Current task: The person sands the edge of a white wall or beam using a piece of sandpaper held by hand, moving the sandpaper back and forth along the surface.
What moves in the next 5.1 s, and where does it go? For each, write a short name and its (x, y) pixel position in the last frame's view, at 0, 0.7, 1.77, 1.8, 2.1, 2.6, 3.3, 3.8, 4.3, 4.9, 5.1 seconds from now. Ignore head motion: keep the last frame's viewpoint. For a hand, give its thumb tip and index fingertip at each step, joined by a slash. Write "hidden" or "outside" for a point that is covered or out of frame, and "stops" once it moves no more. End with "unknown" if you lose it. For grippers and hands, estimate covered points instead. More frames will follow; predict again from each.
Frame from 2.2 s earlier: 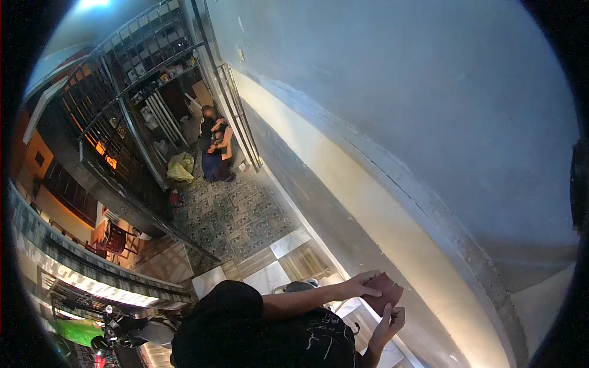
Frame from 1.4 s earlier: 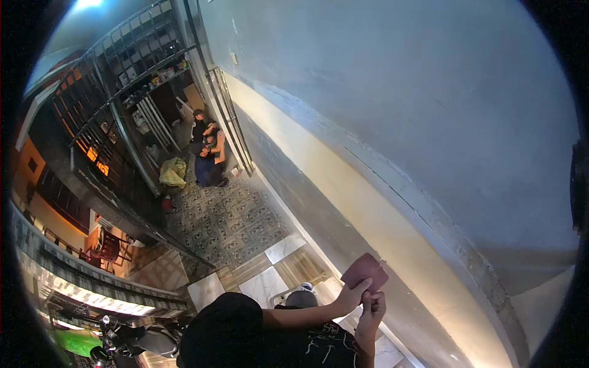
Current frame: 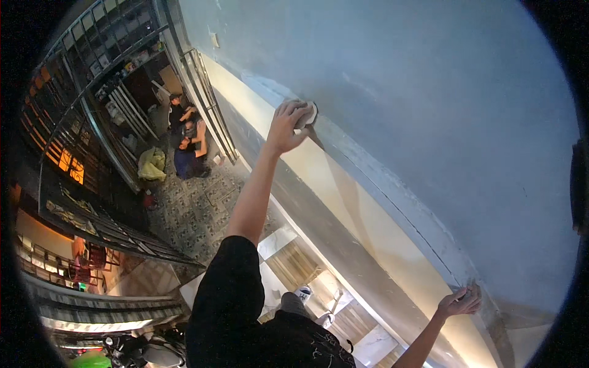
reddish-brown sandpaper sheet: (306, 115) (302, 117) (306, 117) (306, 116) (303, 114) (303, 113) (306, 112) (305, 113) (395, 201) (376, 180) (379, 181)
left hand: (309, 127)/(310, 109) (309, 128)/(302, 108) (312, 130)/(304, 109) (313, 130)/(304, 109) (312, 126)/(302, 107) (307, 121)/(303, 106) (307, 122)/(304, 106) (308, 124)/(305, 107) (396, 220)/(398, 197) (376, 194)/(376, 176) (379, 195)/(378, 177)
right hand: (466, 288)/(470, 286) (462, 301)/(470, 294) (466, 302)/(480, 313) (466, 302)/(479, 314) (465, 293)/(474, 293) (464, 297)/(472, 289) stops

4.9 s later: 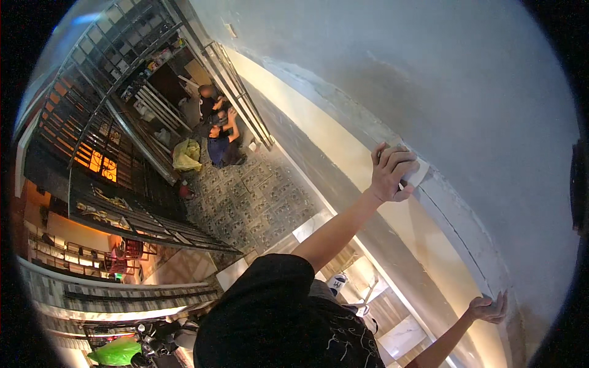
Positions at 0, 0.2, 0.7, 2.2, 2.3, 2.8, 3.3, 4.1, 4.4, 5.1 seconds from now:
reddish-brown sandpaper sheet: (414, 169) (417, 170) (419, 168) (410, 165) (412, 166) (406, 158) stops
left hand: (415, 185)/(415, 164) (417, 186)/(417, 166) (419, 187)/(419, 164) (405, 182)/(411, 156) (404, 183)/(411, 156) (402, 176)/(409, 151) stops
right hand: (492, 300)/(502, 294) (493, 302)/(503, 295) (495, 300)/(506, 293) (493, 289)/(501, 282) (492, 288)/(500, 282) (492, 283)/(500, 277) stops

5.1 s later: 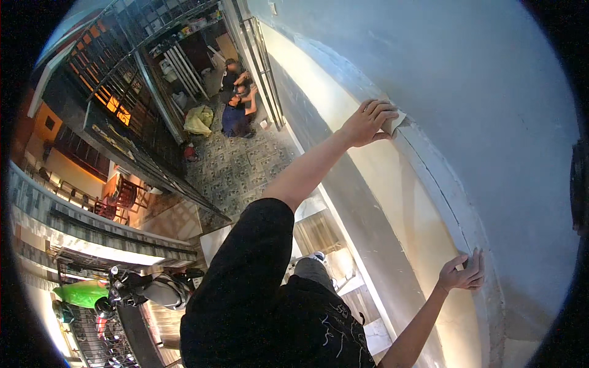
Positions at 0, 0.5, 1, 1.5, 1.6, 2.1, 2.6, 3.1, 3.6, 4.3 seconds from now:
reddish-brown sandpaper sheet: (394, 121) (394, 123) (397, 124) (400, 129) (402, 129) (403, 131) stops
left hand: (391, 139)/(395, 114) (392, 140)/(396, 115) (393, 143)/(398, 118) (394, 148)/(400, 122) (394, 149)/(401, 124) (398, 150)/(401, 125) (399, 152)/(402, 129) stops
right hand: (470, 254)/(478, 250) (470, 255)/(479, 251) (472, 259)/(480, 256) (474, 265)/(481, 265) (474, 267)/(481, 267) (474, 271)/(484, 269) stops

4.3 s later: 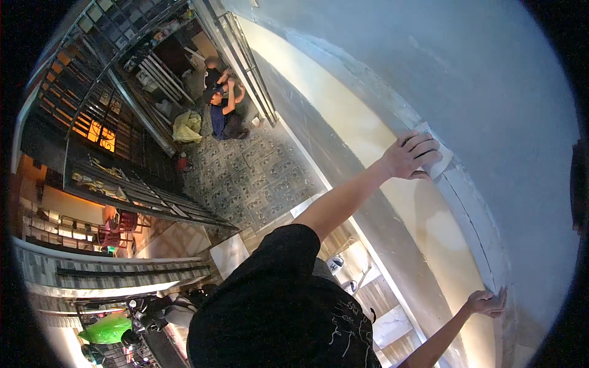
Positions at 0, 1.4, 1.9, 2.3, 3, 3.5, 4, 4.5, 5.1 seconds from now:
reddish-brown sandpaper sheet: (438, 157) (439, 157) (438, 165) (440, 167) (432, 178) (419, 241) (408, 277) (408, 292) (412, 296)
left hand: (432, 180)/(438, 155) (433, 182)/(440, 157) (445, 193)/(442, 153) (442, 188)/(447, 157) (421, 190)/(441, 176) (418, 245)/(423, 236) (418, 270)/(417, 266) (417, 277)/(423, 267) (409, 291)/(410, 288)
right hand: (493, 294)/(505, 288) (494, 293)/(506, 289) (496, 291)/(506, 288) (497, 292)/(506, 287) (498, 289)/(507, 286) (461, 286)/(474, 284) (417, 289)/(415, 275) (414, 297)/(411, 291) (418, 304)/(415, 298)

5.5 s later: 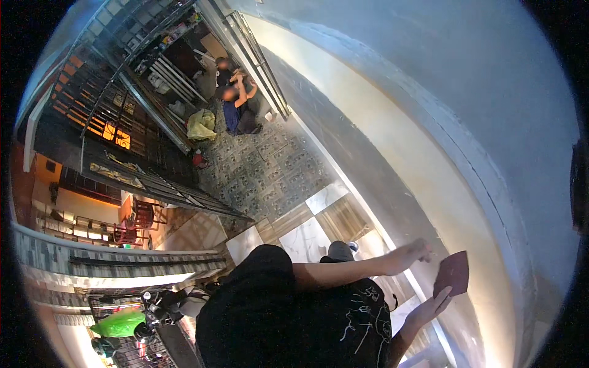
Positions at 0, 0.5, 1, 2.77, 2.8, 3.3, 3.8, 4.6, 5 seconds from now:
reddish-brown sandpaper sheet: (452, 274) (451, 269) (456, 269) (460, 262) (460, 261) (478, 258) (490, 184) (491, 188) (489, 217)
left hand: (426, 247)/(429, 252) (425, 259)/(430, 285) (429, 235)/(432, 225) (423, 99)/(414, 76) (424, 99)/(415, 77) (420, 100)/(413, 84) (425, 102)/(420, 92) stops
right hand: (448, 288)/(450, 283) (440, 284)/(450, 274) (447, 283)/(456, 278) (456, 273)/(462, 272) (456, 272)/(462, 271) (463, 269)/(472, 264) (482, 201)/(490, 184) (482, 201)/(491, 187) (482, 235)/(487, 228)

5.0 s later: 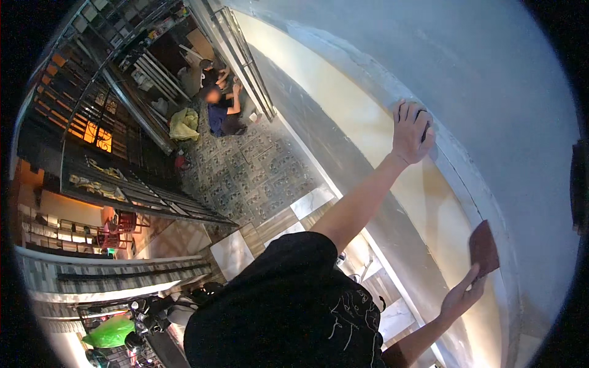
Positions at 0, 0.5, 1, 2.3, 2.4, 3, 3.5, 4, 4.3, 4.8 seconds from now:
reddish-brown sandpaper sheet: (484, 249) (416, 292) (409, 290) (427, 284) (426, 282) (398, 187) (349, 61) (319, 41) (324, 39) (326, 40)
left hand: (434, 128)/(428, 121) (431, 282)/(438, 264) (425, 281)/(426, 275) (437, 285)/(448, 268) (435, 285)/(446, 270) (396, 202)/(411, 174) (362, 53)/(335, 48) (339, 44)/(321, 33) (342, 42)/(323, 31) (345, 45)/(324, 32)
right hand: (476, 267)/(481, 258) (423, 294)/(430, 283) (419, 301)/(421, 297) (428, 296)/(432, 283) (426, 296)/(430, 283) (443, 295)/(441, 291) (522, 281)/(526, 282) (529, 275)/(531, 279) (527, 284)/(530, 289) (526, 280)/(531, 288)

